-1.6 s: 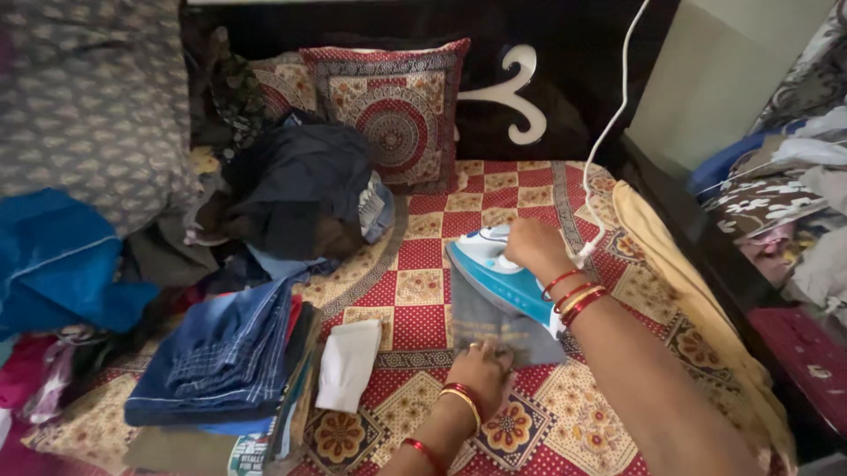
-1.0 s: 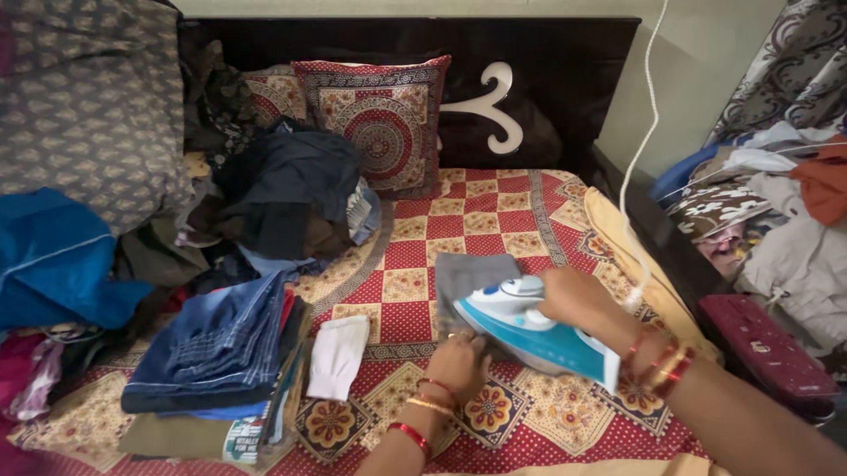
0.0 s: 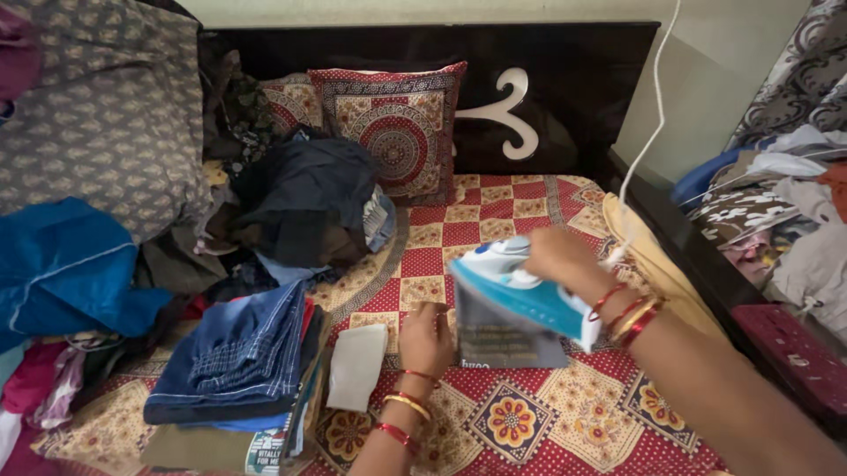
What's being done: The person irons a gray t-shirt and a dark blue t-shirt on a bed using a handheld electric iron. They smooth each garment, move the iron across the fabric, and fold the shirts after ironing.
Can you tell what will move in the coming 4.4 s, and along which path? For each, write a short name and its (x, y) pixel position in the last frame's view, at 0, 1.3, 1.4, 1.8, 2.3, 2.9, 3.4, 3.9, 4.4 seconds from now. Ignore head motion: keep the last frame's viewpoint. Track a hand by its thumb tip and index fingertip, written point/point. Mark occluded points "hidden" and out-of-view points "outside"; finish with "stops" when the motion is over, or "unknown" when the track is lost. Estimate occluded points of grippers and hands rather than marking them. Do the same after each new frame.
teal and white electric iron: (521, 290) (580, 314) (600, 304) (616, 290) (614, 291) (615, 289) (619, 305) (610, 295) (613, 294)
folded gray t-shirt: (503, 333) (503, 333) (503, 333) (503, 333) (585, 303) (648, 272) (635, 240) (531, 333) (546, 328)
left hand: (442, 315)/(446, 309) (510, 370)/(510, 338) (514, 377)/(510, 346) (515, 365)/(518, 332) (517, 359)/(538, 325) (534, 243)/(529, 256) (533, 222)/(539, 224) (448, 328)/(448, 321) (501, 342)/(452, 313)
right hand: (525, 268)/(533, 255) (591, 291)/(598, 281) (613, 276)/(619, 270) (635, 256)/(635, 257) (632, 253)/(632, 255) (635, 257)/(634, 257) stops

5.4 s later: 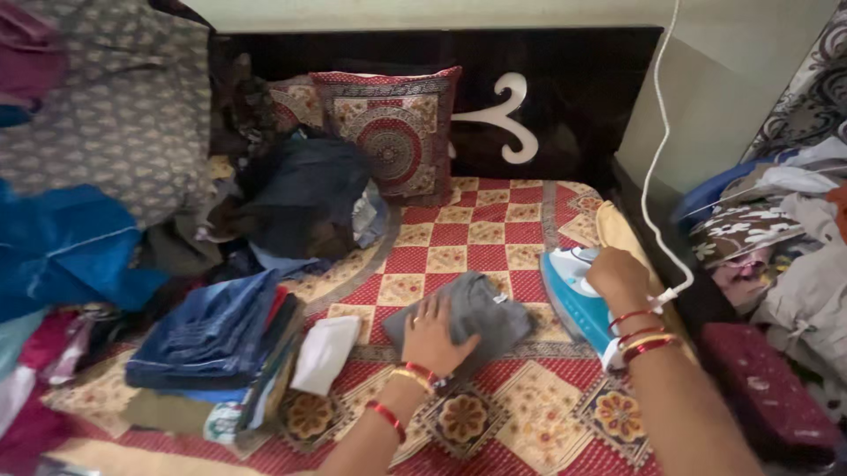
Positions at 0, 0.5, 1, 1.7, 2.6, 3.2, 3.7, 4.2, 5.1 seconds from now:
teal and white electric iron: (581, 299) (513, 312) (485, 294) (460, 331) (464, 342) (433, 363) (503, 348) (494, 289) (561, 222)
folded gray t-shirt: (471, 321) (448, 316) stops
left hand: (477, 338)/(442, 292) (457, 366)/(416, 319) (451, 376)/(412, 322) (450, 383)/(401, 323) (372, 308)/(366, 291) (362, 311)/(361, 294) (409, 327)/(404, 302) (468, 357)/(429, 312) (466, 358)/(429, 311)
right hand: (594, 266)/(602, 264) (523, 292)/(534, 282) (494, 265)/(503, 262) (473, 305)/(478, 294) (477, 320)/(487, 305) (446, 342)/(450, 332) (519, 328)/(527, 309) (507, 267)/(514, 262) (591, 226)/(609, 214)

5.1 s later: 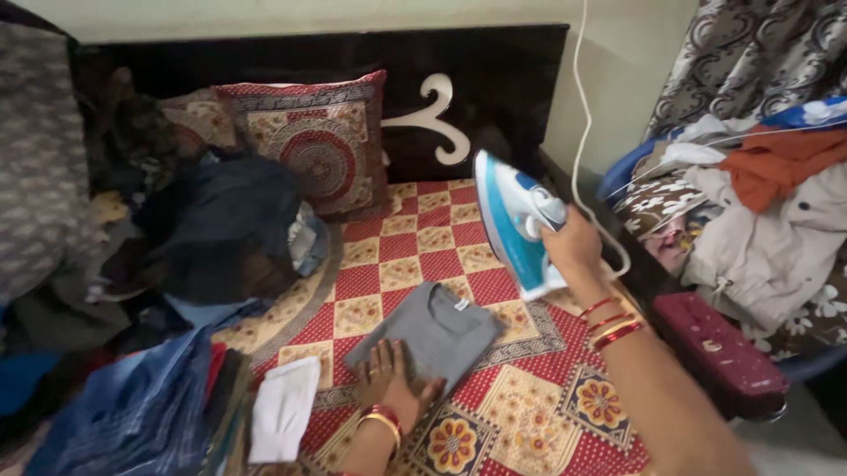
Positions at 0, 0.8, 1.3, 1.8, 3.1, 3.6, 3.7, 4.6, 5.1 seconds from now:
teal and white electric iron: (519, 225) (550, 233) stops
folded gray t-shirt: (431, 338) (431, 338) (431, 338) (420, 356) (261, 289) (102, 381) (111, 398) (124, 410) (124, 410)
left hand: (441, 381)/(392, 337) (440, 379)/(395, 338) (436, 380)/(398, 339) (375, 376)/(356, 368) (245, 349)/(176, 311) (70, 460)/outside (77, 468)/outside (363, 319)/(338, 304) (300, 257)/(290, 251)
right hand: (545, 225)/(559, 211) (561, 260)/(598, 249) (546, 306)/(568, 286) (462, 321)/(484, 305) (330, 231)/(344, 208) (165, 279)/(168, 272) (175, 277)/(178, 273) (403, 338)/(411, 321) (411, 328)/(420, 315)

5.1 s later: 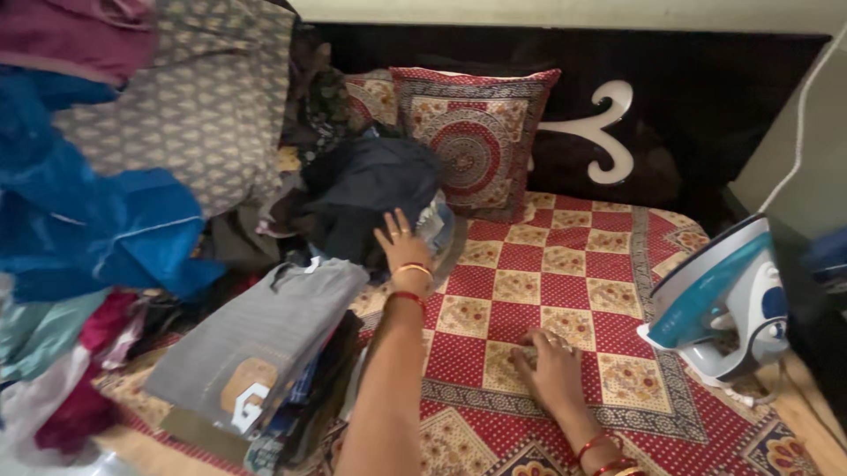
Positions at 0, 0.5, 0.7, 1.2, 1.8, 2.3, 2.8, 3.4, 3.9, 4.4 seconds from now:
dark blue printed shorts: (375, 176) (378, 180) (414, 250) (506, 367) (477, 382) (472, 374) (512, 397) (565, 404) (610, 379) (616, 380)
left hand: (420, 243)/(412, 235) (456, 211)/(454, 186) (546, 277)/(549, 247) (498, 342)/(501, 323) (588, 412)/(599, 408) (582, 413)/(585, 401) (554, 310)/(562, 303) (548, 344)/(568, 353) (553, 356)/(523, 318) (539, 314)/(505, 279)
right hand: (512, 348)/(525, 337) (516, 348)/(525, 341) (520, 347)/(534, 337) (624, 353)/(608, 354) outside/(592, 437) outside/(573, 465) outside/(589, 445) (691, 431)/(712, 417) (818, 338)/(790, 301) (799, 330)/(821, 295)

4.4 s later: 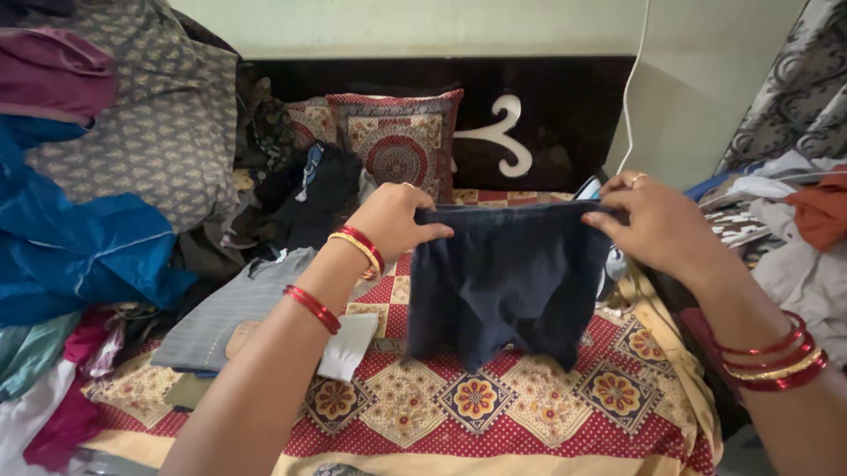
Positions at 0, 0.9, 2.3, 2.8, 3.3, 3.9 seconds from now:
teal and white electric iron: (596, 193) (596, 193) (596, 193) (596, 193) (585, 234) (525, 309)
dark blue printed shorts: (506, 280) (497, 294) (487, 332) (488, 322) (471, 322) (471, 322)
left hand: (447, 235)/(426, 221) (428, 217)/(422, 205) (441, 352)/(450, 352) (504, 368)/(501, 348) (531, 414)/(527, 366) (524, 408)/(518, 369)
right hand: (588, 224)/(599, 204) (573, 205)/(562, 198) (574, 355)/(562, 352) (572, 366)/(560, 367) (600, 283)/(616, 270) (519, 296)/(548, 291)

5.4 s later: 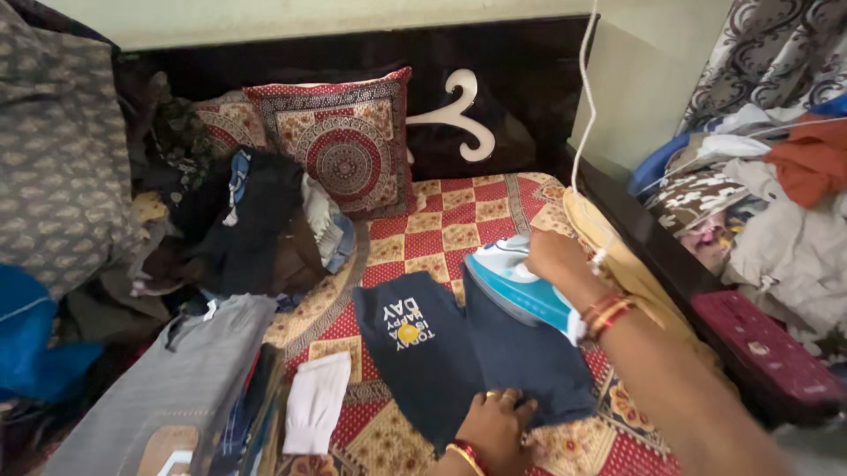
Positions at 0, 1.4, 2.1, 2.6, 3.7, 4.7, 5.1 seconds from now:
teal and white electric iron: (523, 286) (568, 370) (543, 298) (589, 321) (559, 341) (499, 293) (440, 343)
dark blue printed shorts: (470, 354) (470, 354) (470, 354) (470, 354) (470, 354) (486, 362) (474, 379)
left hand: (537, 453)/(533, 403) (535, 475)/(529, 421) (536, 470)/(527, 424) (539, 463)/(534, 408) (539, 456)/(531, 409) (489, 403)/(484, 385) (512, 466)/(494, 424)
right hand: (531, 261)/(538, 250) (571, 341)/(565, 318) (552, 262)/(560, 257) (599, 287)/(606, 280) (572, 309)/(574, 292) (509, 265)/(522, 264) (453, 315)/(451, 299)

